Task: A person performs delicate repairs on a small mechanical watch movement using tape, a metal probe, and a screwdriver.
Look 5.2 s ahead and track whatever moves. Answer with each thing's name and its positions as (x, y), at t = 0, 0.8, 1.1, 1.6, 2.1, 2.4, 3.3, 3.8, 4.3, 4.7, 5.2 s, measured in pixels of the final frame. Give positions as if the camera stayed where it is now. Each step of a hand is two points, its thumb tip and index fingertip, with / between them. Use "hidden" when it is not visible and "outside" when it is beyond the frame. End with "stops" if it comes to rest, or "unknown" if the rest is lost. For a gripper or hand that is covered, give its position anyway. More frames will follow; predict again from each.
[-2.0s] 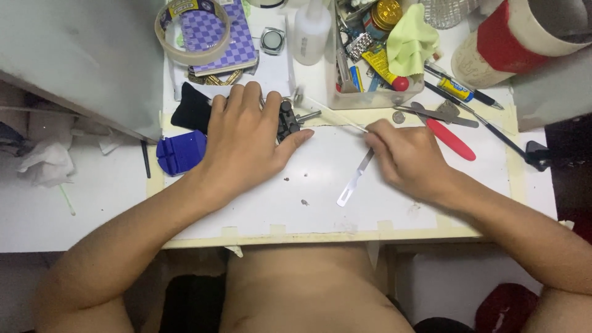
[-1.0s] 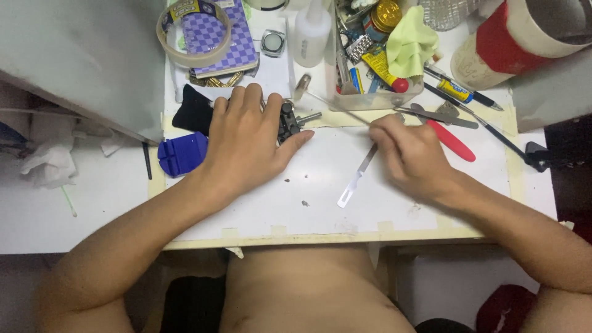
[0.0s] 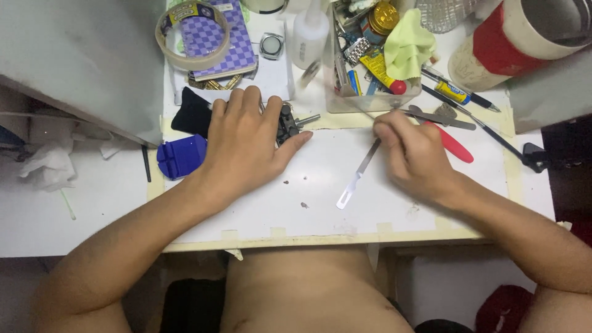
small metal watchmaker's hammer: (350, 102) (352, 102) (336, 118) (340, 113) (340, 110) (350, 102) (339, 113) (341, 110) (338, 115) stops

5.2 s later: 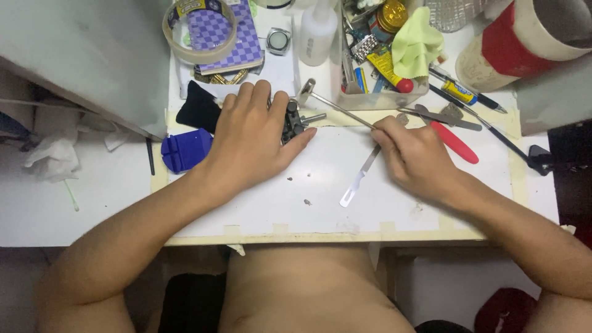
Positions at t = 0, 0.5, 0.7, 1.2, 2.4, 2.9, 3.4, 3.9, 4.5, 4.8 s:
small metal watchmaker's hammer: (345, 112) (344, 113) (343, 113) (342, 115) (357, 100) (355, 103) (355, 103) (341, 119) (358, 100) (349, 106)
right hand: (384, 132)/(382, 135) (383, 134)/(380, 135) (383, 134)/(381, 136) (382, 135)/(381, 137) (387, 132)/(383, 134) (386, 134)/(383, 137) (386, 135)/(382, 136) (376, 142)/(369, 134) (385, 134)/(381, 133) (382, 134)/(379, 135)

